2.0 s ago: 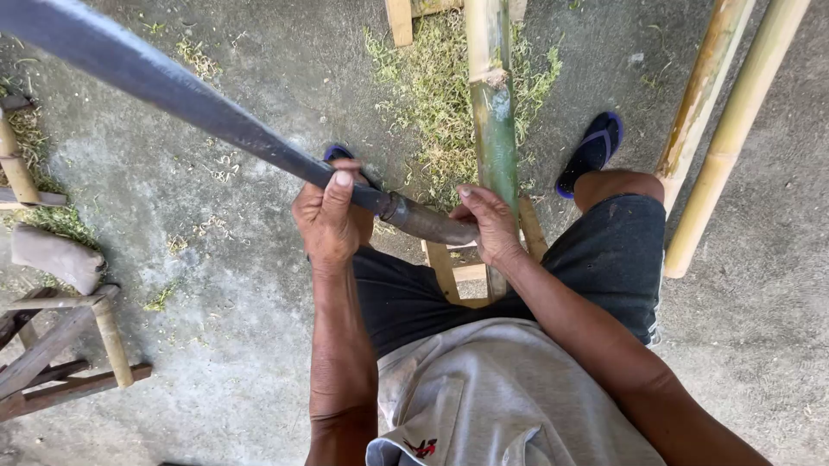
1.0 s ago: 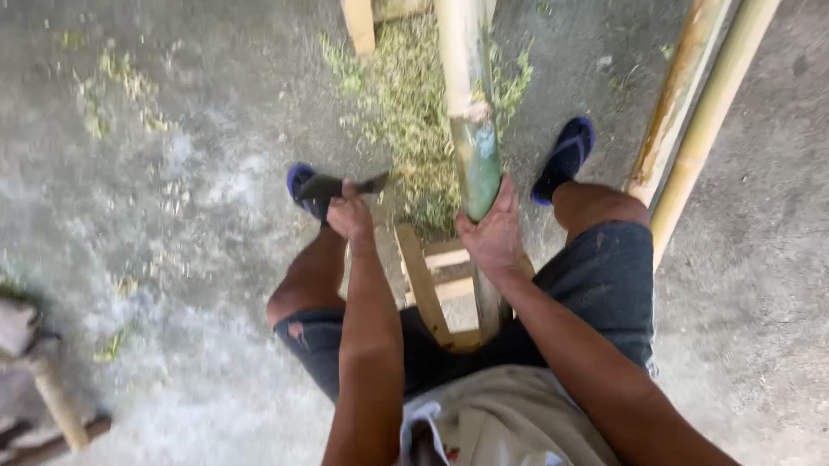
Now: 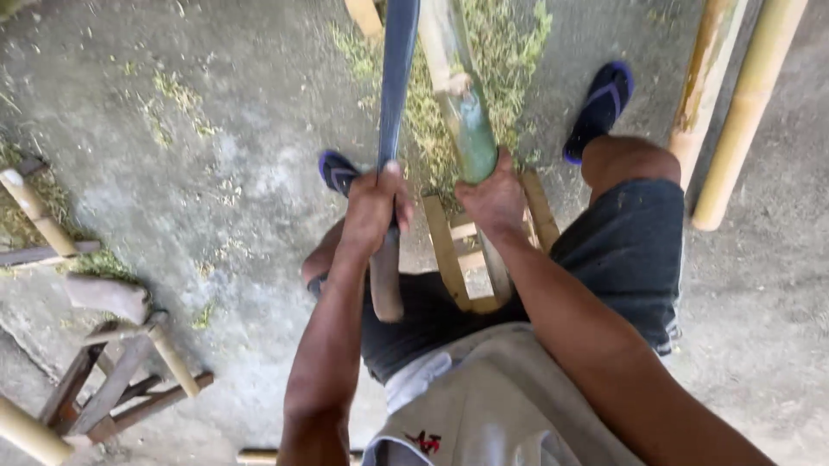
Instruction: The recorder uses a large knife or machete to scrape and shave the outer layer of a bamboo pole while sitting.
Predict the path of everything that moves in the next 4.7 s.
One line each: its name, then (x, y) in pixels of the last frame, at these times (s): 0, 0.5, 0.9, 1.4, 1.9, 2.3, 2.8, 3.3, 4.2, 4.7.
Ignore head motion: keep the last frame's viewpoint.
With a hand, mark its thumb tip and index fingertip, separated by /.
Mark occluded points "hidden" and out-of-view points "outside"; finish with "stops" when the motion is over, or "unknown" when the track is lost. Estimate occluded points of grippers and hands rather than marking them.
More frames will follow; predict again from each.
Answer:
machete with wooden handle: (390, 129) (393, 94) (422, 99) (425, 110) (435, 108) (432, 118) (423, 118) (433, 121) (440, 124) (425, 115)
left hand: (398, 163)/(404, 186) (370, 114)/(366, 141) (385, 96)/(354, 101) (406, 135)/(391, 136) (418, 131)/(396, 139) (406, 144)/(386, 151) (396, 155)/(377, 159) (413, 155)/(397, 160) (410, 162)/(395, 163) (394, 150)/(391, 151)
right hand: (465, 187)/(501, 150) (465, 218)/(501, 189) (465, 219)/(501, 193) (464, 221)/(500, 194) (466, 220)/(501, 190) (464, 219)/(504, 188) (463, 216)/(505, 188) (468, 216)/(508, 186) (476, 213)/(515, 182) (469, 207)/(510, 178)

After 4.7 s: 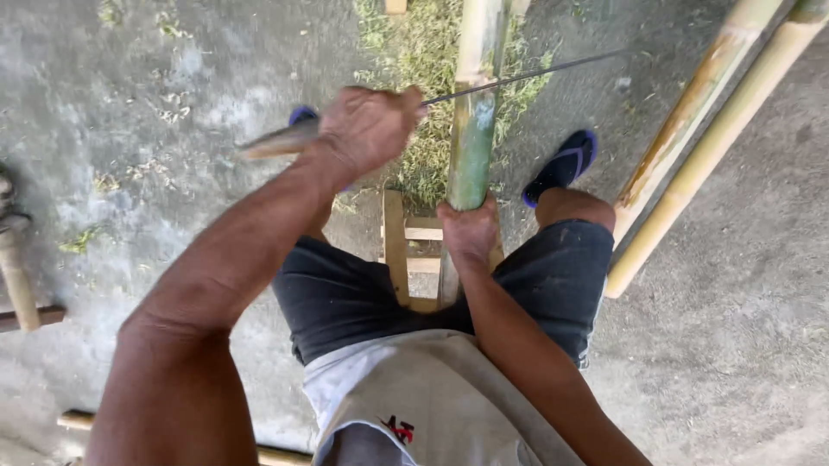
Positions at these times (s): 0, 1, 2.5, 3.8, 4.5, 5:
machete with wooden handle: (438, 100) (415, 74) (415, 62) (450, 114) (422, 81) (416, 85)
left hand: (398, 123)/(393, 123) (391, 90)/(378, 85) (417, 68)/(394, 74) (433, 138)/(424, 145) (421, 101)/(426, 111) (418, 107)/(428, 111)
right hand: (444, 204)/(487, 190) (447, 200)/(494, 185) (450, 204)/(488, 186) (455, 203)/(505, 187) (457, 245)/(486, 237) (456, 246)/(491, 236)

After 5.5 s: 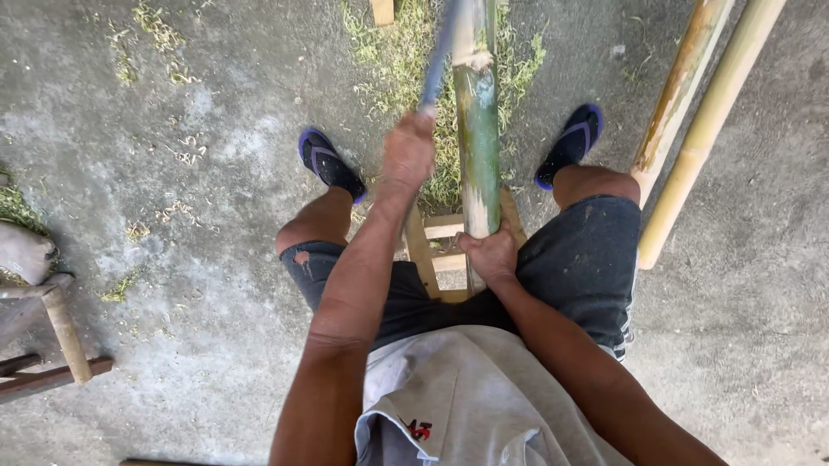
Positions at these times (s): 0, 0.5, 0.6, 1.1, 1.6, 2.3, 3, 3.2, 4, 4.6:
machete with wooden handle: (430, 93) (426, 91) (388, 63) (446, 105) (433, 86) (396, 59) (439, 120) (406, 97) (400, 102) (432, 122)
left hand: (428, 111)/(433, 131) (423, 105)/(426, 116) (394, 74)/(406, 90) (441, 123)/(438, 133) (427, 106)/(422, 109) (405, 69)/(410, 87) (435, 142)/(426, 148) (414, 114)/(421, 122) (406, 113)/(405, 129) (423, 144)/(406, 153)

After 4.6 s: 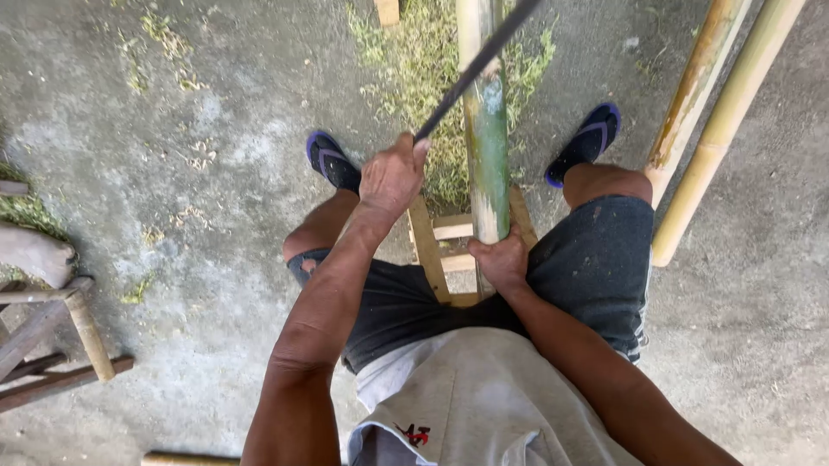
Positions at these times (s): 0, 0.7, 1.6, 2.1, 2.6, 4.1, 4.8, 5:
machete with wooden handle: (437, 116) (446, 122) (443, 116) (444, 129) (448, 122) (448, 129) (445, 137) (453, 127)
left hand: (427, 141)/(411, 150) (438, 148)/(429, 158) (433, 145)/(422, 149) (434, 158)/(424, 164) (439, 156)/(427, 160) (437, 161)/(428, 165) (435, 168)/(425, 169) (450, 157)/(436, 156)

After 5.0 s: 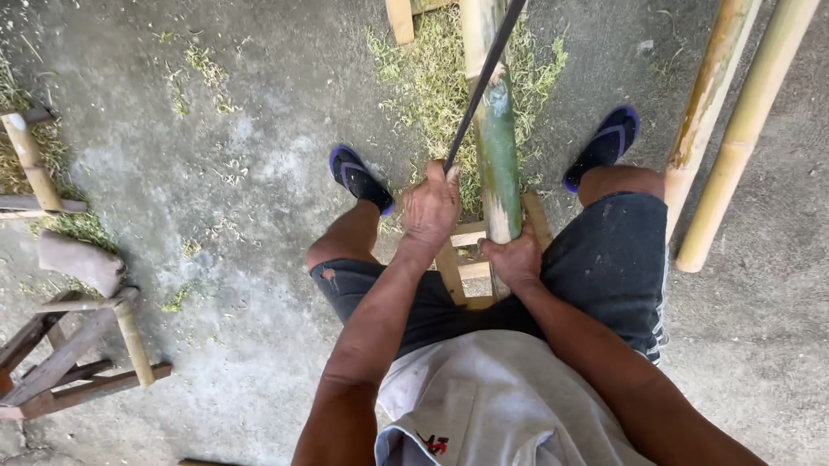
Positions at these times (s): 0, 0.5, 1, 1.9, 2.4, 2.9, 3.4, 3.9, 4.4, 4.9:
machete with wooden handle: (457, 142) (450, 143) (442, 142) (437, 132) (422, 100) (388, 88) (424, 124) (393, 78) (434, 135) (417, 128)
left hand: (455, 170)/(442, 170) (440, 171)/(430, 176) (439, 165)/(433, 175) (432, 153)/(440, 173) (424, 111)/(430, 128) (404, 108)/(403, 128) (411, 133)/(400, 142) (401, 107)/(403, 129) (418, 150)/(408, 160) (424, 151)/(426, 163)

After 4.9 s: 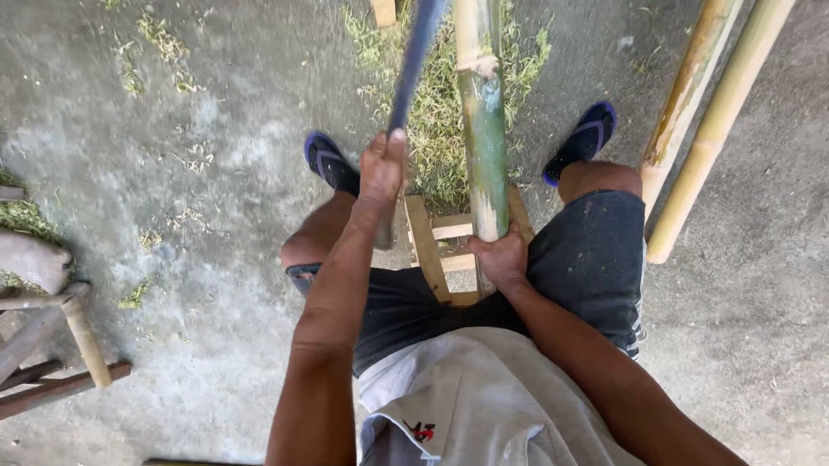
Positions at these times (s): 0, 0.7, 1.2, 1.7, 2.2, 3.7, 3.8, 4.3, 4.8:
machete with wooden handle: (399, 114) (419, 114) (384, 99) (414, 129) (386, 107) (397, 74) (455, 121) (418, 106) (379, 73)
left hand: (407, 138)/(408, 151) (416, 137)/(408, 151) (395, 121)/(390, 136) (398, 142)/(385, 149) (397, 133)/(393, 146) (413, 94)/(418, 112) (441, 127)/(437, 140) (422, 123)/(415, 136) (395, 100)/(385, 113)

